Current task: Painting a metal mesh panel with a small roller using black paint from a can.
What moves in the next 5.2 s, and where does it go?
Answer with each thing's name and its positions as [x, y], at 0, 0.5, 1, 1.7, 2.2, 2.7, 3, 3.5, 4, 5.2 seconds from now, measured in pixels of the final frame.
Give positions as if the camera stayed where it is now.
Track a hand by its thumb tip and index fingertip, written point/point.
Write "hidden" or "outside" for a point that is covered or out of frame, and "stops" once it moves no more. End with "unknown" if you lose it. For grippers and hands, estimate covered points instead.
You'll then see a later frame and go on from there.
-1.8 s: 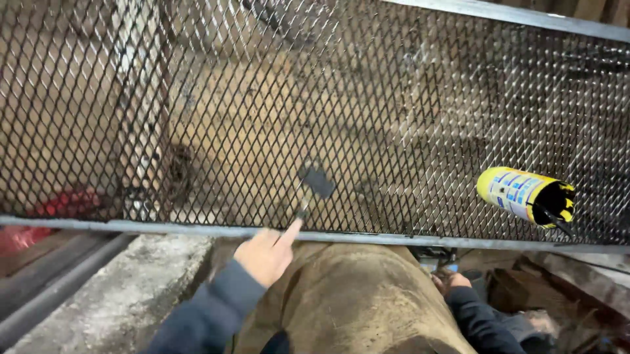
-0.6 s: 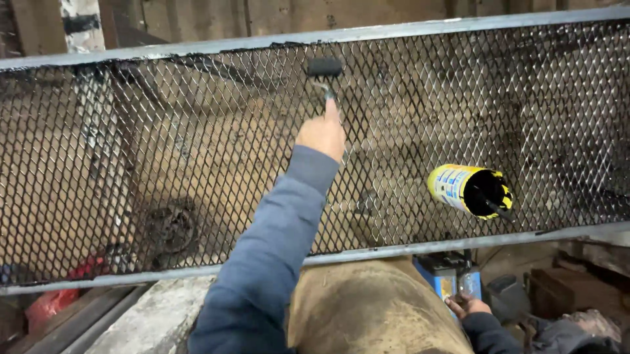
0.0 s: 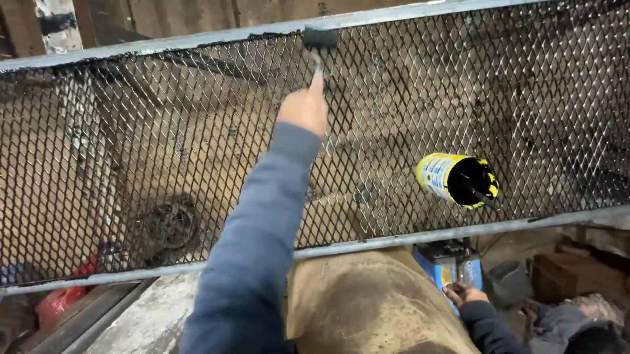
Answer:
small paint roller: [319, 50] [320, 70] [319, 76] [317, 166] [312, 164] [340, 59] [322, 203] [311, 202] [341, 134] [302, 247]
left hand: [319, 99]/[317, 74] [336, 117]/[325, 88] [331, 128]/[321, 104] [329, 217]/[316, 182] [310, 214]/[307, 179] [346, 117]/[340, 88] [319, 259]/[319, 223] [301, 249]/[304, 220] [348, 185]/[343, 158] [314, 292]/[303, 262]
right hand: [443, 290]/[449, 286] [444, 287]/[447, 285] [444, 282]/[450, 277] [442, 280]/[446, 277] [440, 279]/[445, 278] [431, 285]/[436, 283] [427, 281]/[431, 278] [427, 275]/[433, 272] [424, 275]/[430, 271] [422, 266]/[426, 262]

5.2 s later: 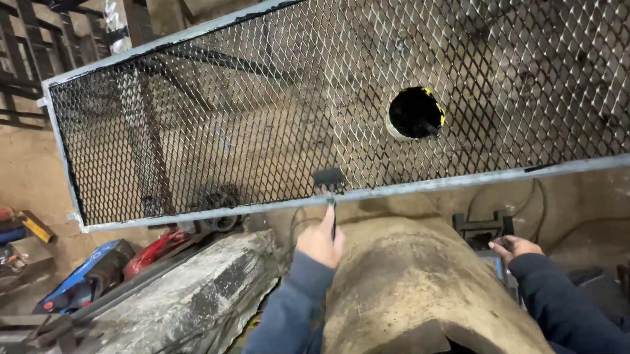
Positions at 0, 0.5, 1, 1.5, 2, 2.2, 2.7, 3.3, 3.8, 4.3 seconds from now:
small paint roller: [329, 187] [323, 185] [343, 171] [384, 164] [402, 157] [364, 164] [399, 153] [354, 175] [337, 174] [327, 163]
left hand: [340, 231]/[330, 202] [291, 229]/[308, 205] [294, 192]/[322, 181] [330, 185]/[361, 173] [350, 179]/[379, 166] [314, 185]/[343, 171] [348, 170]/[377, 159] [349, 223]/[352, 194] [349, 219]/[337, 192] [325, 211]/[320, 185]
right hand: [489, 245]/[496, 243] [489, 244]/[498, 241] [479, 263]/[489, 262] [463, 273]/[475, 273] [460, 274]/[471, 277] [464, 272]/[477, 274] [471, 270]/[483, 271] [488, 250]/[502, 244] [498, 245]/[511, 240] [505, 242]/[520, 235]

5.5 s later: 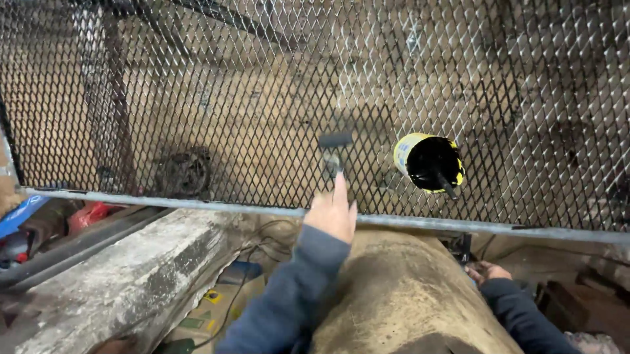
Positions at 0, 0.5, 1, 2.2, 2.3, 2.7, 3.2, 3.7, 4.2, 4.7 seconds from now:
small paint roller: [335, 151] [345, 144] [347, 138] [382, 72] [385, 76] [387, 7] outside [377, 66] [361, 64] [352, 66]
left hand: [356, 208]/[338, 174] [357, 200]/[345, 168] [347, 188]/[343, 161] [393, 139]/[381, 101] [397, 142]/[384, 106] [388, 72]/[382, 40] [408, 67]/[400, 25] [369, 127]/[368, 88] [357, 125]/[353, 88] [363, 122]/[352, 87]
right hand: [466, 270]/[479, 263] [463, 273]/[471, 271] [462, 273]/[471, 272] [474, 267]/[482, 265] [478, 264]/[490, 262] [470, 276]/[478, 274] [468, 277]/[473, 277] [469, 277]/[475, 277] [474, 275]/[481, 275] [474, 271]/[482, 273]

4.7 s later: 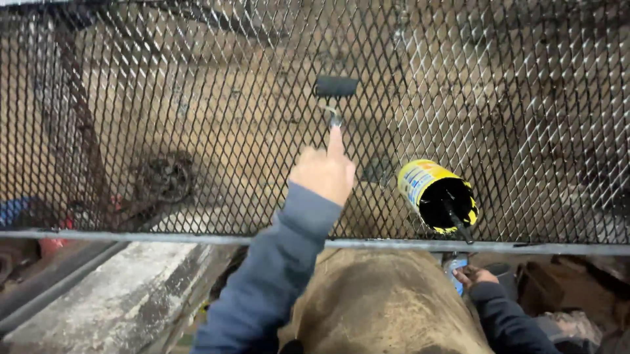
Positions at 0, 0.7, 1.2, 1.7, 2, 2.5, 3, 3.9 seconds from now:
small paint roller: [335, 97] [356, 22] outside outside outside outside [379, 22] [338, 133]
yellow paint can: [437, 197] [437, 197] [437, 197] [437, 197] [437, 197] [437, 197] [437, 197] [411, 181]
left hand: [347, 158]/[335, 121] [315, 71]/[331, 40] outside outside [313, 3]/outside outside [324, 50]/[355, 30] [319, 186]/[318, 153]
right hand: [452, 271]/[460, 271] [446, 276]/[452, 275] [445, 286]/[452, 282] [441, 282]/[448, 279] [437, 286]/[443, 284] [430, 285]/[432, 286] [439, 293]/[439, 293] [395, 190]/[407, 153]

